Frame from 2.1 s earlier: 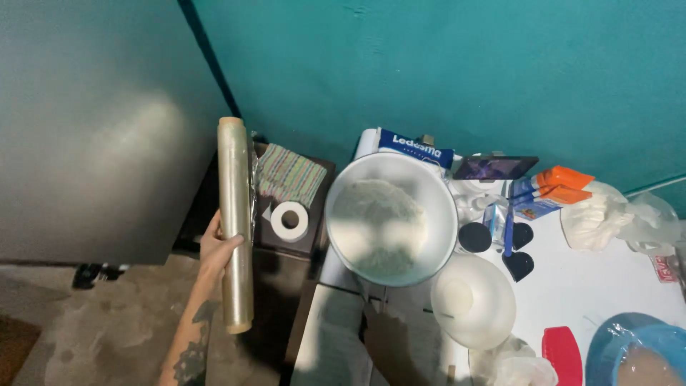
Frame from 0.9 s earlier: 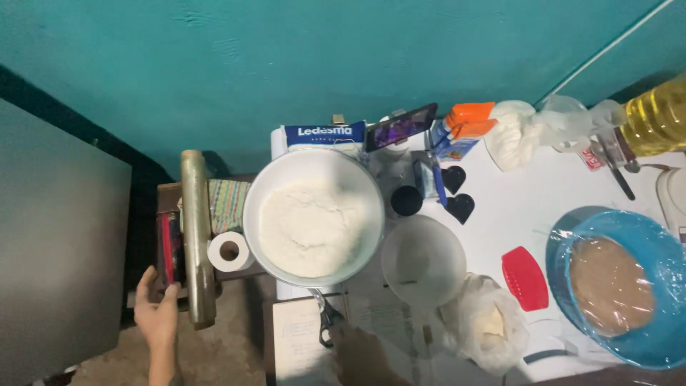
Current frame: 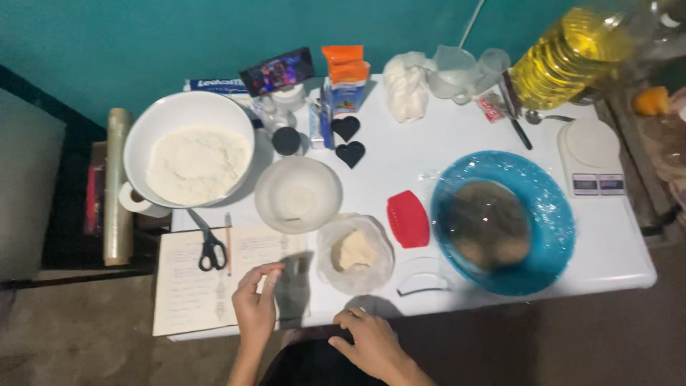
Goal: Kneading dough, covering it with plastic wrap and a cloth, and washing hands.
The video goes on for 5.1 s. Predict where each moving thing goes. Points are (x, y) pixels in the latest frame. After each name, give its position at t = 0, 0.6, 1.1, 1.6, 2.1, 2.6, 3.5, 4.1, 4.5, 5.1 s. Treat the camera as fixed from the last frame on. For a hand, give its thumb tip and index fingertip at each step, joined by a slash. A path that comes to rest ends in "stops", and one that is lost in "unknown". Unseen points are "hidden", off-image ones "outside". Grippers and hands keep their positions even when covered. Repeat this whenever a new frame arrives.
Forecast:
blue bowl with dough: (502, 223) (502, 223) (502, 223) (502, 223) (502, 223) (502, 223) (502, 223) (502, 223) (488, 222) (508, 215)
sheet of clear plastic wrap: (497, 221) (497, 221) (487, 230) (495, 224) (486, 219) (489, 213) (477, 224) (493, 212) (484, 224) (500, 218)
left hand: (276, 272)/(279, 268) (449, 304)/(436, 305) (421, 259)/(421, 263) (401, 223)/(398, 222) (420, 166)/(420, 174) (416, 159)/(417, 163) (426, 172)/(424, 175) (428, 157)/(421, 146) (428, 162)/(429, 174) (427, 193)/(413, 179)
right hand: (335, 341)/(340, 324) (465, 341)/(471, 334) (517, 305)/(509, 294) (579, 214)/(575, 210) (523, 147)/(519, 146) (526, 140)/(523, 143) (506, 173)/(500, 174) (533, 157)/(530, 154) (533, 171)/(517, 177) (570, 184)/(549, 178)

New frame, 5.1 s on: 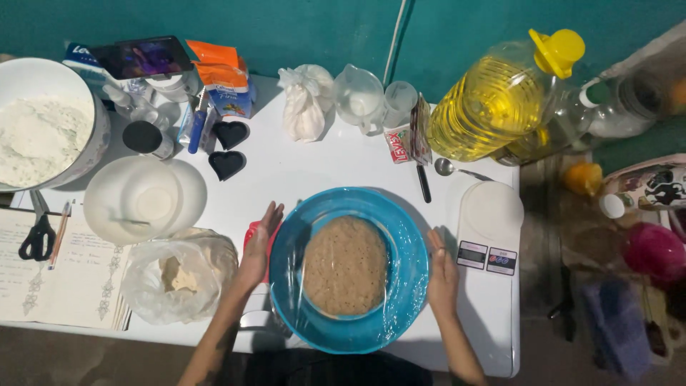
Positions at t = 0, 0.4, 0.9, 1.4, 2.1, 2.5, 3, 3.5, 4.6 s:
left hand: (267, 228)/(277, 207) (249, 252)/(276, 226) (250, 255)/(272, 227) (253, 249)/(264, 229) (254, 266)/(254, 249) (273, 318)/(285, 310) (289, 345)/(306, 333) (278, 325)/(288, 300) (245, 285)/(261, 285)
right hand: (438, 248)/(428, 235) (437, 264)/(419, 250) (434, 264)/(430, 261) (435, 272)/(438, 260) (438, 269)/(436, 255) (419, 298)/(411, 294) (379, 351)/(368, 347) (434, 297)/(420, 290) (393, 356)/(378, 363)

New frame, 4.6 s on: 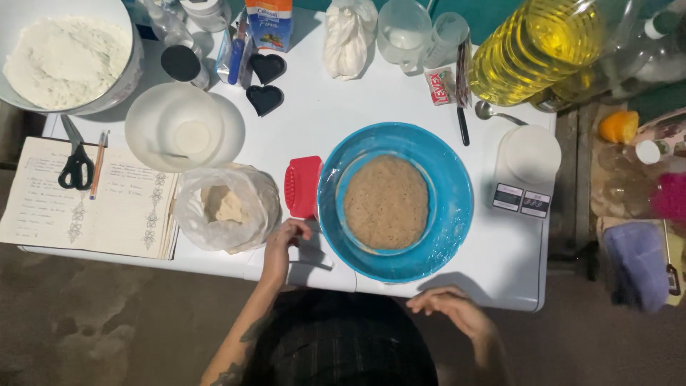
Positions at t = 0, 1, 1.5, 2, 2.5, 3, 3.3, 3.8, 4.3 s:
blue bowl with dough: (394, 202) (394, 198) (408, 197) (403, 200) (403, 195) (399, 198) (402, 200) stops
sheet of clear plastic wrap: (394, 202) (394, 198) (408, 197) (403, 200) (403, 195) (399, 198) (402, 200) stops
left hand: (292, 227)/(305, 227) (306, 215)/(303, 188) (322, 191)/(313, 164) (318, 162)/(325, 151) (343, 113)/(361, 120) (325, 132)/(341, 138) (320, 144)/(343, 141) (312, 197)/(319, 182) (327, 216)/(330, 199)
right hand: (437, 293)/(422, 299) (482, 243)/(474, 221) (523, 213)/(489, 196) (525, 177)/(488, 157) (474, 102)/(423, 117) (488, 123)/(448, 130) (505, 146)/(458, 146) (505, 177)/(472, 169) (495, 175)/(464, 172)

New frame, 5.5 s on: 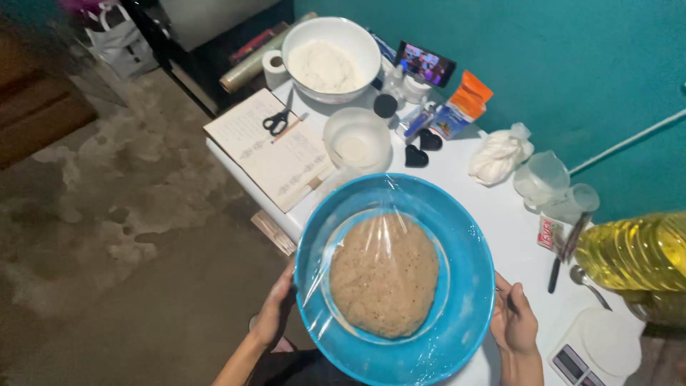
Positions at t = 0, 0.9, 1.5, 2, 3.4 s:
blue bowl with dough: (393, 279) (104, 161) outside outside outside
sheet of clear plastic wrap: (393, 279) (104, 161) outside outside outside
left hand: (283, 278)/(304, 253) outside/(2, 194) outside outside outside
right hand: (521, 284)/(477, 268) (208, 85)/(186, 106) outside outside outside

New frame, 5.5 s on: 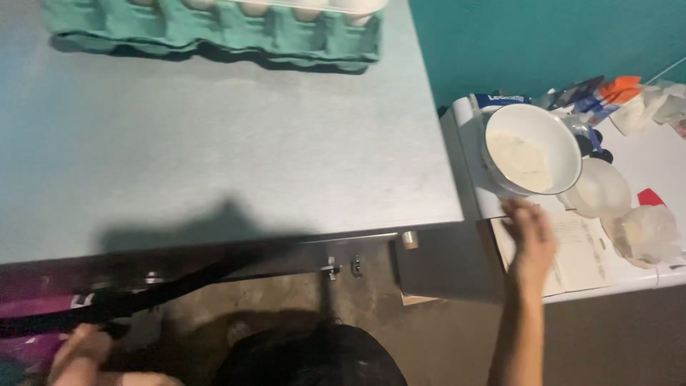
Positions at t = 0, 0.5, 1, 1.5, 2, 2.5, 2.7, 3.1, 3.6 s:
roll of plastic wrap: (409, 237) (409, 237) (409, 237) (391, 172) (389, 181) (387, 173) (403, 160) (394, 168) (394, 168)
multicolored striped cloth: hidden (427, 150) (410, 151) (399, 156) (418, 123) (468, 71) (487, 100) (512, 200) (429, 313)
left hand: (107, 371)/(109, 340) (477, 295)/(473, 292) (461, 216)/(454, 210) (418, 232)/(394, 234) (412, 230)/(393, 230) (417, 219)/(383, 224) (434, 196)/(408, 192) (501, 212)/(496, 200) (426, 345)/(423, 344)
right hand: (522, 211)/(517, 202) (428, 192)/(426, 191) (431, 152)/(437, 152) (411, 152)/(416, 154) (427, 106)/(427, 104) (502, 56)/(506, 45) (518, 87)/(515, 75) (523, 191)/(520, 184) (455, 324)/(437, 306)

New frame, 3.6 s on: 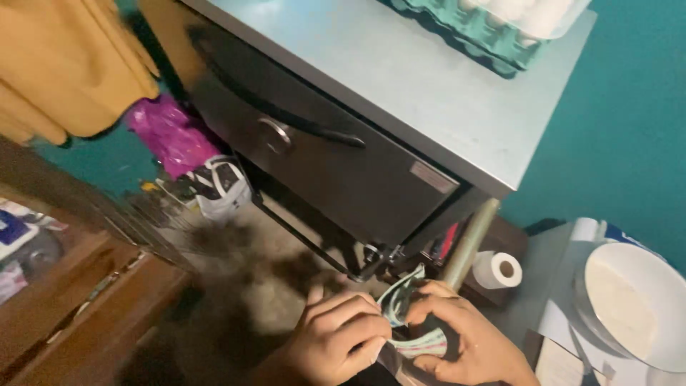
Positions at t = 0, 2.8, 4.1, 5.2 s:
multicolored striped cloth: (407, 316) outside outside hidden
left hand: (381, 336)/(380, 329) outside (154, 83)/(165, 74) outside
right hand: (419, 360)/(416, 330) (439, 4)/outside (274, 200)/(290, 192) outside

